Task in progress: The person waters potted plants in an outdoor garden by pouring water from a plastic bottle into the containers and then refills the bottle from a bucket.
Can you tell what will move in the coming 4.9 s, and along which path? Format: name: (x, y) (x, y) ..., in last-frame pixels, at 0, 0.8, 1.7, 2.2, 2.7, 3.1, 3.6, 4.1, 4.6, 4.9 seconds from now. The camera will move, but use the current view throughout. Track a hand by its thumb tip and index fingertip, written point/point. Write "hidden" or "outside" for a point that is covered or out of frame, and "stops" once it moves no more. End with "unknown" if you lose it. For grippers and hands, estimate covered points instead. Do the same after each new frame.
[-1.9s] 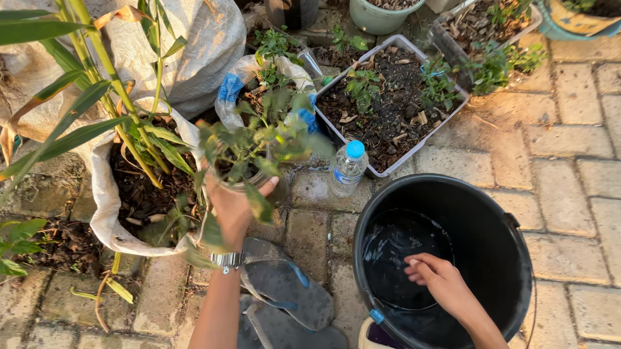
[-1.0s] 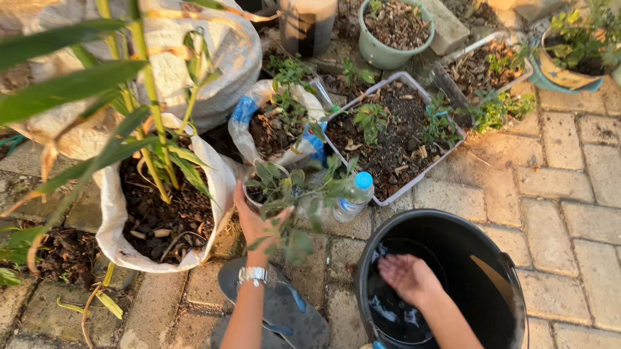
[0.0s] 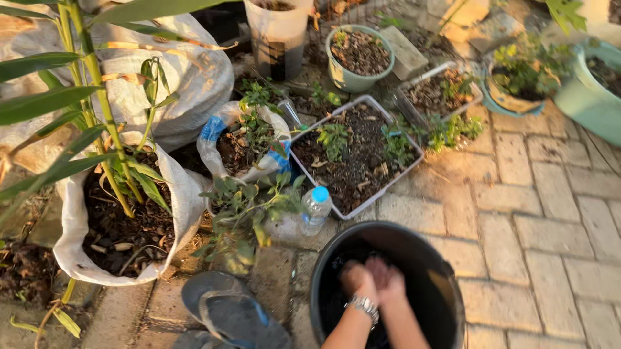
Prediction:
left hand: (351, 260)/(361, 267) (327, 166)/(355, 156) (386, 257)/(375, 256) (346, 249)/(362, 254) (242, 79)/(260, 76) (363, 225)/(372, 239) (343, 253)/(355, 256) (341, 202)/(363, 193) (236, 103)/(249, 107) (342, 203)/(346, 217)
right hand: (390, 259)/(372, 251) (383, 163)/(368, 151) (393, 243)/(387, 244) (375, 245)/(366, 242) (276, 65)/(257, 79) (405, 214)/(392, 231) (366, 272)/(350, 264) (398, 208)/(376, 200) (309, 104)/(285, 110) (430, 205)/(415, 219)

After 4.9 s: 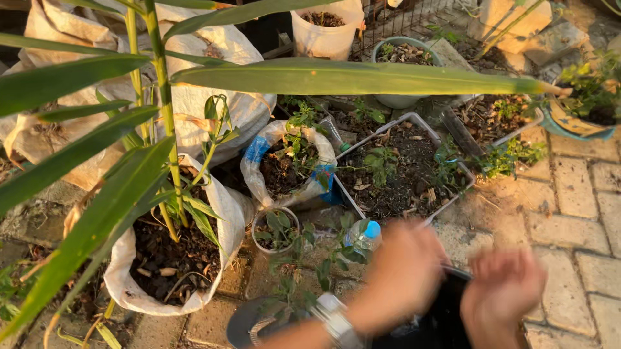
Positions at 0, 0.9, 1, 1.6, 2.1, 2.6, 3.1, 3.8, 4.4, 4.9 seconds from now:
left hand: (426, 245)/(426, 260) (416, 270)/(444, 270) (412, 230)/(438, 230) (329, 111)/(333, 130) (411, 295)/(414, 306) (402, 285)/(420, 284) (354, 136)/(375, 131) (458, 312)/(439, 323) (394, 292)/(410, 297) (382, 182)/(393, 183)
right hand: (523, 252)/(505, 267) (464, 274)/(458, 265) (472, 234)/(453, 220) (411, 112)/(379, 113) (431, 294)/(419, 287) (437, 291)/(428, 282) (414, 134)/(384, 123) (499, 304)/(472, 317) (417, 299)/(407, 293) (437, 183)/(410, 175)

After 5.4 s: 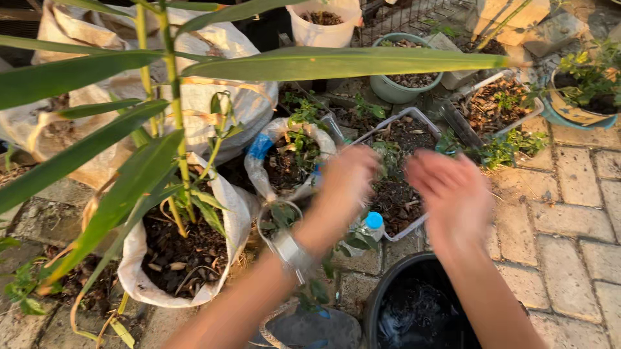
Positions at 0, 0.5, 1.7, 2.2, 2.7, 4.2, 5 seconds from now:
left hand: (362, 166)/(374, 166) (402, 271)/(410, 267) (286, 123)/(301, 128) (440, 308)/(423, 299) (397, 280)/(411, 283) (448, 278)/(437, 292) (412, 269)/(434, 268)
right hand: (465, 166)/(435, 169) (427, 286)/(410, 276) (364, 124)/(337, 130) (466, 280)/(452, 286) (429, 296)/(408, 284) (470, 273)/(457, 280) (459, 277)/(454, 269)

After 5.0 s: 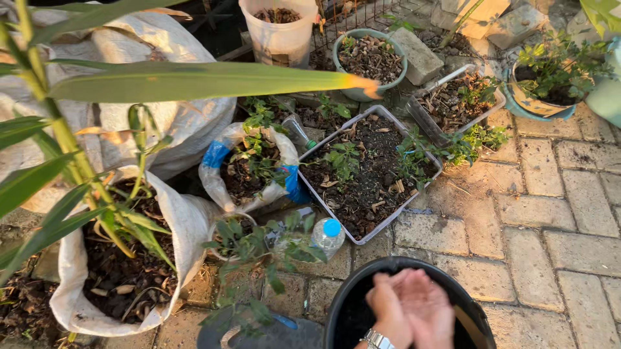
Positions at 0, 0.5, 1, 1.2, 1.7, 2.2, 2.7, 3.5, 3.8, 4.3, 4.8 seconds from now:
black bucket: (409, 310) (409, 310) (409, 310) (409, 310) (409, 310) (409, 310) (409, 310) (417, 301) (496, 272) (534, 220) (523, 204)
left hand: (379, 275)/(400, 273) (249, 117)/(263, 123) (389, 304)/(388, 314) (393, 300)/(387, 303) (378, 281)/(388, 284) (322, 127)/(337, 128) (304, 205)/(308, 219) (351, 294)/(331, 284) (432, 256)/(407, 254) (487, 213)/(462, 195) (556, 196)/(538, 195)
right hand: (427, 281)/(421, 273) (319, 115)/(290, 119) (429, 276)/(417, 282) (400, 294)/(389, 288) (412, 280)/(403, 274) (364, 124)/(332, 119) (440, 217)/(430, 217) (488, 313)/(497, 314) (567, 262)/(569, 263) (588, 213)/(596, 214) (556, 198)/(557, 196)

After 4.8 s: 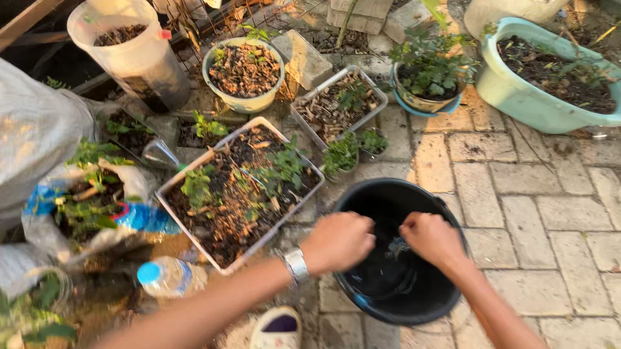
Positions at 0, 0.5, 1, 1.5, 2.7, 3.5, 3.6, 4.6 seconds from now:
water bottle with blue cap: (173, 277) (173, 277) (173, 277) (173, 277) (181, 296) (297, 244) (298, 242) (280, 240)
left hand: (368, 243)/(358, 240) (264, 242)/(271, 245) (203, 197)/(210, 193) (192, 158)/(200, 169) (158, 279)/(122, 264) (209, 260)/(223, 250) (202, 263)/(220, 253) (204, 232)/(219, 231)
right hand: (407, 228)/(412, 225) (384, 232)/(378, 230) (228, 141)/(219, 160) (392, 185)/(386, 192) (173, 314)/(172, 251) (239, 247)/(269, 237) (243, 243)/(275, 233) (220, 234)/(245, 236)

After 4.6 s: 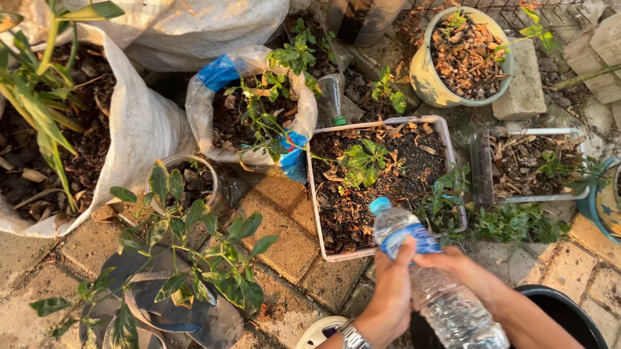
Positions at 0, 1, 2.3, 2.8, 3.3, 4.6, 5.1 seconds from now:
water bottle with blue cap: (432, 276) (397, 284) (573, 225) (586, 257) (597, 284) outside outside
cut plastic bottle planter with seedlings: (318, 68) (318, 68) (318, 68) (320, 47) (353, 7) (561, 299) (575, 299)
left hand: (406, 240)/(404, 239) (411, 270)/(383, 258) (361, 92)/(341, 103) (350, 85)/(327, 92) (379, 73)/(361, 79) outside/(482, 298) outside/(490, 297)
right hand: (419, 252)/(420, 260) (406, 310)/(413, 267) (577, 214)/(523, 216) unknown

